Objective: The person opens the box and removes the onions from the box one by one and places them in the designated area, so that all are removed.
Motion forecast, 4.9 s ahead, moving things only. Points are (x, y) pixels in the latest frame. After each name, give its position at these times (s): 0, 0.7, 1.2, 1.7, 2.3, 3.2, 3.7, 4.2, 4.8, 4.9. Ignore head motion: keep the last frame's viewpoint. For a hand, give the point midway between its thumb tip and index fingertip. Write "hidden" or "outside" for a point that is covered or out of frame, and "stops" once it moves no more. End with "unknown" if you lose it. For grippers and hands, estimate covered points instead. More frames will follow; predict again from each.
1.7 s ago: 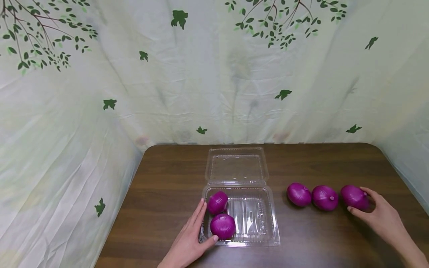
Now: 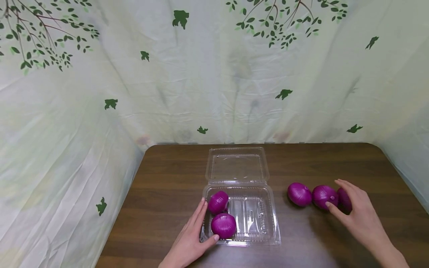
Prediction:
purple onion: (224, 226) (224, 226) (224, 226) (224, 226) (224, 226) (230, 223) (242, 214) (259, 206) (276, 207) (279, 208)
right hand: (324, 193) (278, 207) (253, 219) (231, 226) (218, 225) (223, 222) (235, 214) (249, 207) (265, 206) (269, 206)

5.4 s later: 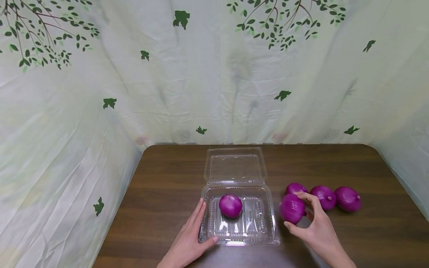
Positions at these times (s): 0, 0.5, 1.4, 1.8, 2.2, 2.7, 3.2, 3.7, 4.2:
purple onion: (292, 208) (299, 216) (304, 221) stops
right hand: (284, 209) (287, 215) (293, 219) (294, 217) (296, 217) (291, 212) (282, 210) (258, 211) (238, 210)

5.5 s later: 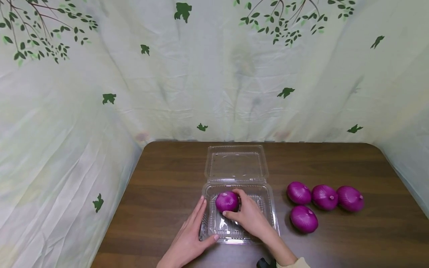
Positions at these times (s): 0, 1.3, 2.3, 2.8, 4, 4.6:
purple onion: (227, 203) (243, 206) (281, 210) (306, 212) (337, 222) hidden
right hand: (221, 202) (237, 207) (270, 210) (296, 211) (326, 220) unknown

